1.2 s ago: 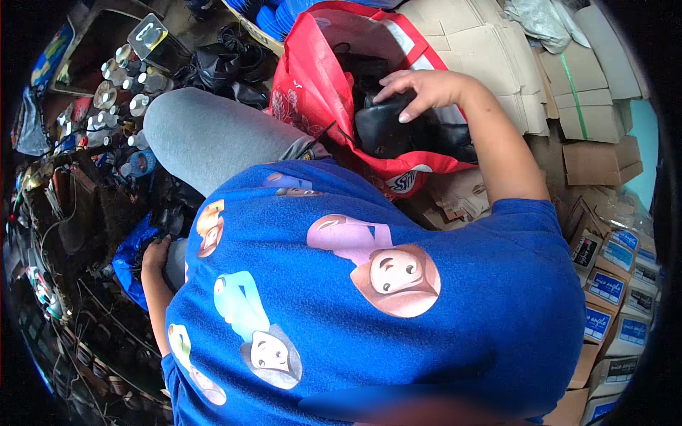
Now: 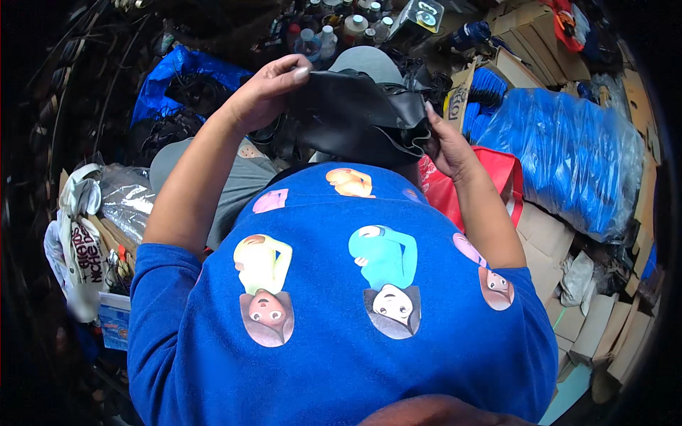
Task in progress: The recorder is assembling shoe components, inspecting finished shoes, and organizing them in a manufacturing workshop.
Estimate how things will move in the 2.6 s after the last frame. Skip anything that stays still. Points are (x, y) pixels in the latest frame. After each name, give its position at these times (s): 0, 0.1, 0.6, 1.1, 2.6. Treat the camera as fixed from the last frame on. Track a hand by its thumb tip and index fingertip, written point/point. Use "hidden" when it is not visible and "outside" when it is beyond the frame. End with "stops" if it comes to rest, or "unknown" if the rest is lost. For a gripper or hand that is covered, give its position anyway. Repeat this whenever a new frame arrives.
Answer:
black leather shoe uppers: (357, 117) (362, 116) (409, 69) (423, 59) (460, 112)
left hand: (310, 72)/(312, 75) (311, 60)/(314, 65) outside (238, 84)/(237, 88) (316, 150)/(322, 135)
right hand: (431, 104)/(409, 106) (451, 103)/(423, 99) (518, 121)/(434, 74) (430, 137)/(431, 119) (441, 179)/(433, 159)

